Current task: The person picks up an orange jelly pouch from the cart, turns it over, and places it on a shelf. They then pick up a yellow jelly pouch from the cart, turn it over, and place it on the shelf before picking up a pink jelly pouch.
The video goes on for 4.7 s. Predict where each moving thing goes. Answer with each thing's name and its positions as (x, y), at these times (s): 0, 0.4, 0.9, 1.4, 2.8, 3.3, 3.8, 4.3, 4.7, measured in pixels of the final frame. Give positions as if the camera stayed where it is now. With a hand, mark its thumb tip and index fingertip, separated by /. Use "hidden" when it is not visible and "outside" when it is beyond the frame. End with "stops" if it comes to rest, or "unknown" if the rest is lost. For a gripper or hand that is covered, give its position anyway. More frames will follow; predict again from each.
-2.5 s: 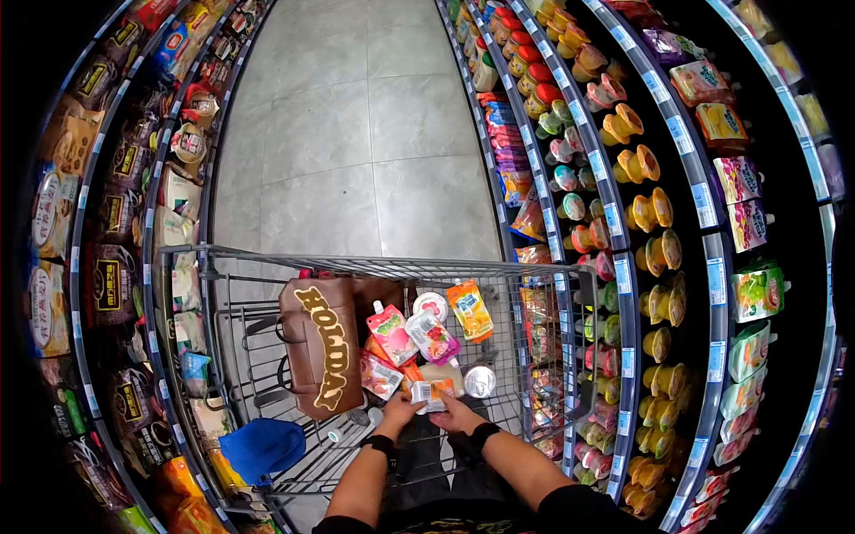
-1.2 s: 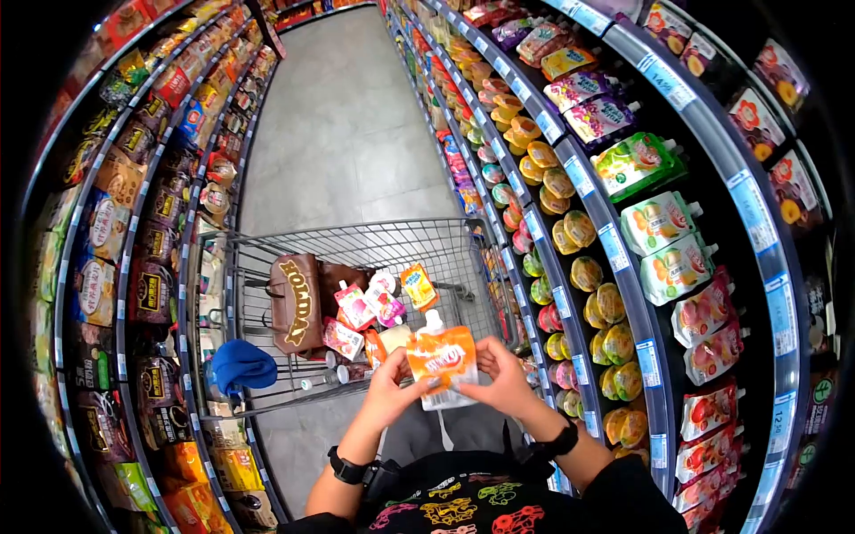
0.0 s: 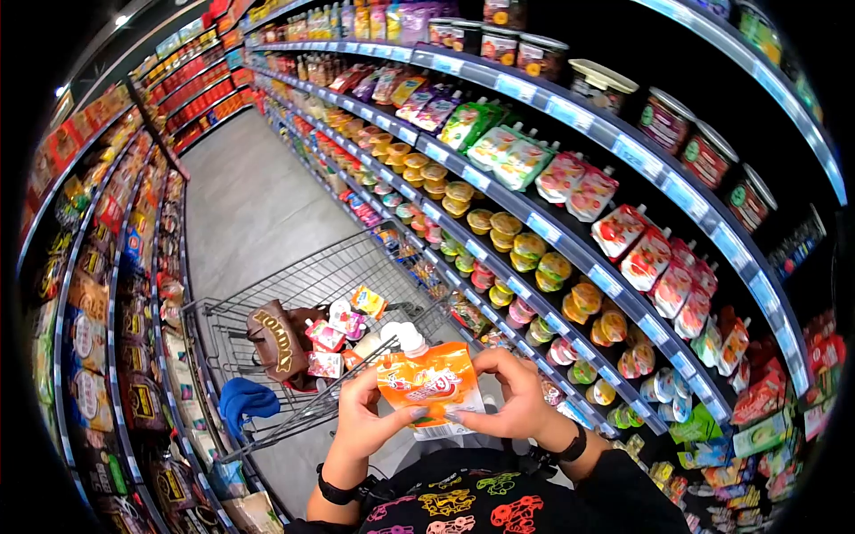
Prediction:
orange jelly pouch: (430, 387) (502, 395) (643, 394) (676, 404) (719, 361) (717, 355) (723, 348) stops
left hand: (422, 410)/(413, 371) (512, 421)/(502, 383) (671, 411)/(664, 382) (702, 399)/(696, 390) (728, 391)/(734, 375) (710, 402)/(723, 375) (713, 379)/(719, 359) (711, 355)/(713, 339) (708, 352)/(712, 340)
right hand: (456, 416)/(468, 372) (540, 429)/(557, 392) (684, 414)/(695, 383) (717, 380)/(706, 376) (743, 345)/(747, 340) (726, 370)/(741, 344) (728, 363)/(745, 338) (718, 369)/(725, 353) (716, 367)/(722, 350)

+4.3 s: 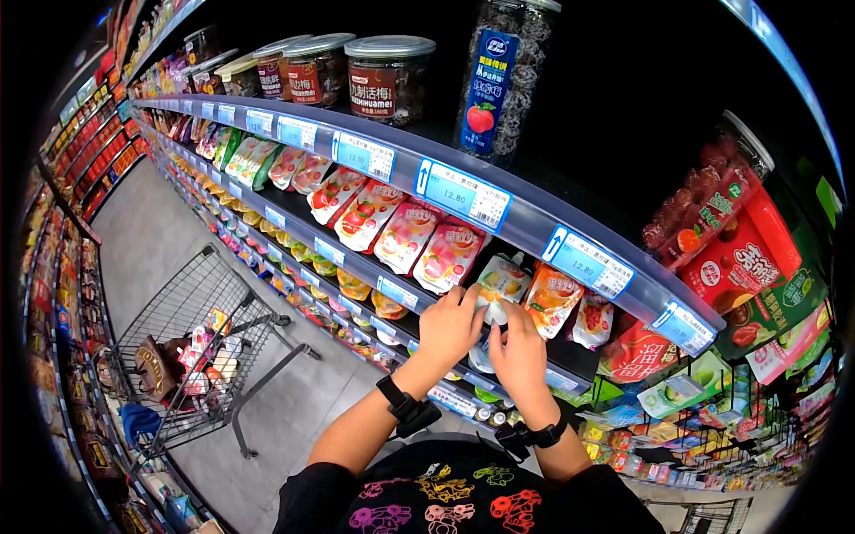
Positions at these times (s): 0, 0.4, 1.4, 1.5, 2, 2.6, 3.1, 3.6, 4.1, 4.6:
orange jelly pouch: hidden hidden hidden hidden (208, 377) (208, 377) (204, 371) (213, 377) (209, 377) (168, 358)
green and white jelly pouch: (501, 287) (501, 285) (483, 286) stops
left hand: (482, 311)/(475, 288) (474, 307)/(474, 290) (418, 343)/(417, 319) (375, 349)/(372, 326) (200, 367)/(193, 356) (172, 380)/(174, 381) (205, 384)/(210, 386) (210, 401)/(216, 403) (201, 389)/(207, 388) (162, 362)/(174, 366)
right hand: (496, 329)/(507, 304) (491, 327)/(496, 300) (418, 315)/(424, 281) (363, 314)/(361, 281) (185, 338)/(179, 330) (176, 353)/(180, 352) (198, 373)/(206, 373) (208, 380)/(214, 377) (205, 372)/(207, 373) (157, 353)/(158, 352)

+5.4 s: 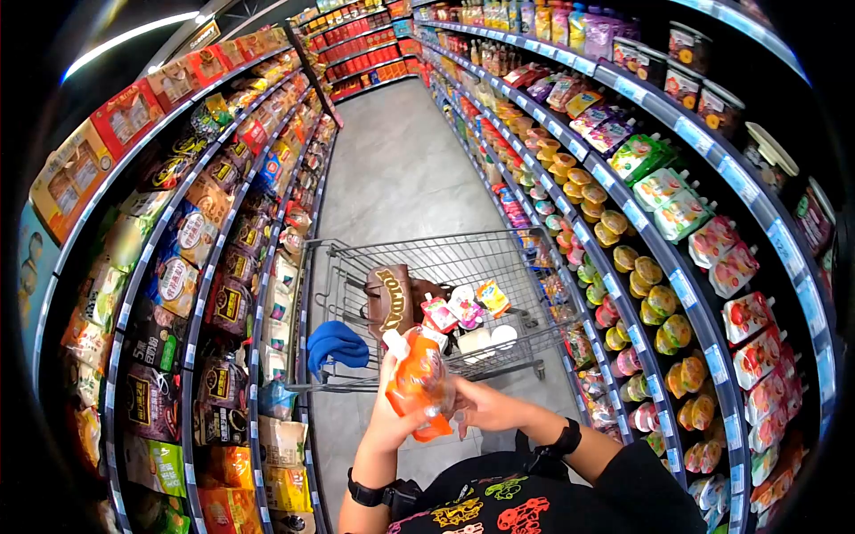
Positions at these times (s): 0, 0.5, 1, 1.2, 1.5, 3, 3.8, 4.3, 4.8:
orange jelly pouch: (421, 384) (515, 418) (680, 437) (731, 460) (757, 489) hidden hidden hidden hidden
left hand: (433, 408)/(410, 342) (521, 477)/(522, 360) (684, 432)/(676, 405) (744, 462)/(743, 438) (765, 485)/(765, 472) unknown
right hand: (448, 414)/(434, 385) (530, 441)/(507, 394) (656, 462)/(684, 423) (697, 476)/(725, 441) (729, 508)/(749, 472) unknown

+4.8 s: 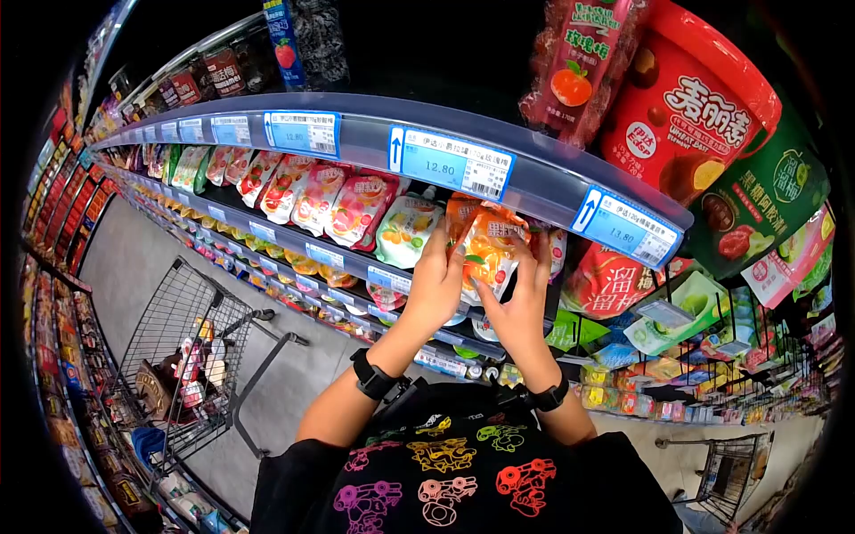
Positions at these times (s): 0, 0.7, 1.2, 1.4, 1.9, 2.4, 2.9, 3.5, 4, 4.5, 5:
orange jelly pouch: (490, 250) (484, 237) (483, 245) (488, 244) (472, 248) (473, 241) stops
left hand: (458, 250)/(448, 220) (460, 222)/(455, 197) (462, 238)/(453, 214) (465, 243)/(448, 216) (351, 252)/(344, 208) (169, 317)/(163, 309) (171, 371)/(174, 369) (177, 348)/(180, 347) (181, 338)/(198, 342) stops
right hand: (483, 282)/(513, 240) (469, 254)/(502, 209) (461, 268)/(502, 219) (456, 268)/(500, 223) (392, 275)/(418, 231) (186, 324)/(176, 308) (164, 370)/(159, 364) (182, 316)/(183, 321) (205, 327)/(210, 319) (202, 327)/(205, 320) (199, 330)/(201, 324)

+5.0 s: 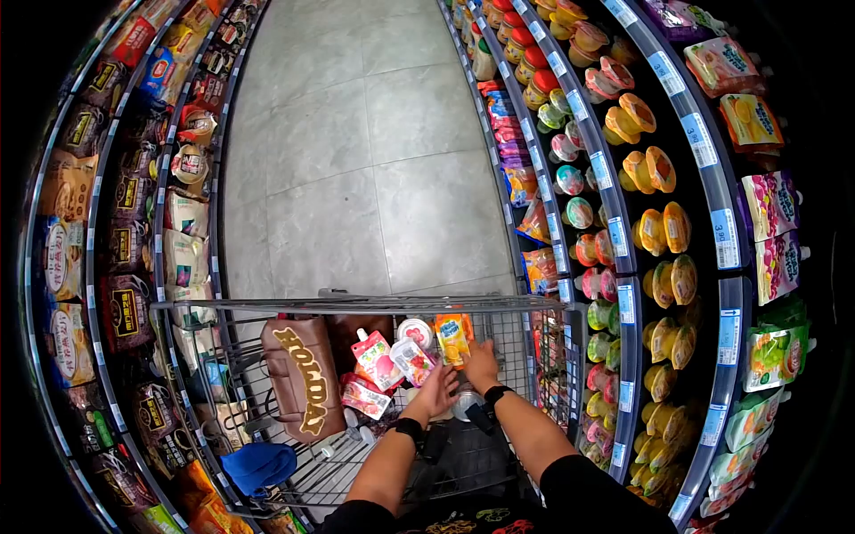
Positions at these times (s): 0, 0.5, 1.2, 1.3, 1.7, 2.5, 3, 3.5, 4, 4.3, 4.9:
yellow jelly pouch with blue lettering: (454, 339) (471, 355) outside outside outside outside outside outside outside outside hidden
left hand: (439, 359)/(453, 366) (448, 373)/(452, 373) outside outside unknown
right hand: (463, 356)/(471, 347) (477, 367)/(480, 364) outside outside outside outside unknown

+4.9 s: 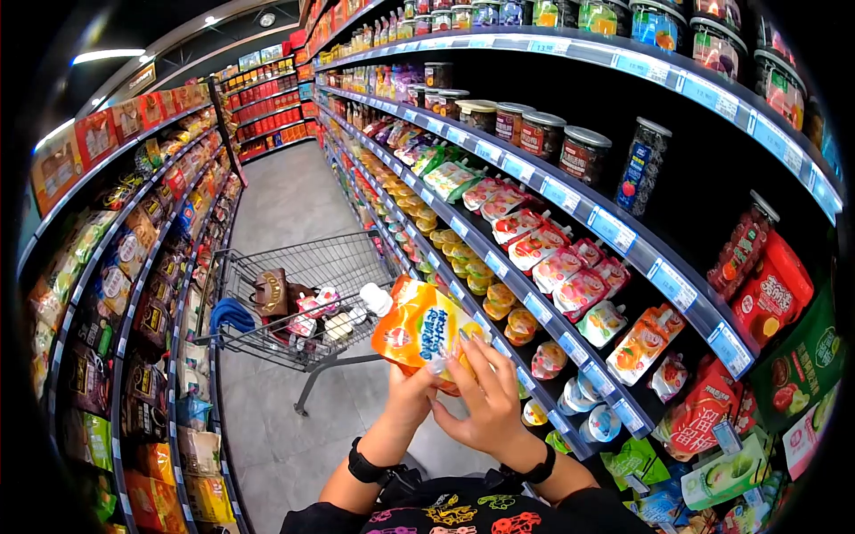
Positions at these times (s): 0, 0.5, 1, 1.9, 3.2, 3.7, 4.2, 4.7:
yellow jelly pouch with blue lettering: (427, 334) (434, 352) (452, 333) (437, 345) (432, 356) (428, 365) (434, 362) (439, 362)
left hand: (436, 363)/(433, 325) (411, 373)/(440, 297) (424, 340)/(441, 301) (420, 303)/(486, 291) (413, 324)/(472, 305) (422, 341)/(470, 310) (432, 331)/(477, 314) (424, 334)/(482, 318)
right hand: (444, 397)/(453, 359) (494, 385)/(485, 342) (473, 384)/(487, 339) (450, 409)/(436, 413) (467, 422)/(463, 428) (472, 427)/(466, 433) (480, 427)/(472, 428) (482, 420)/(477, 422)

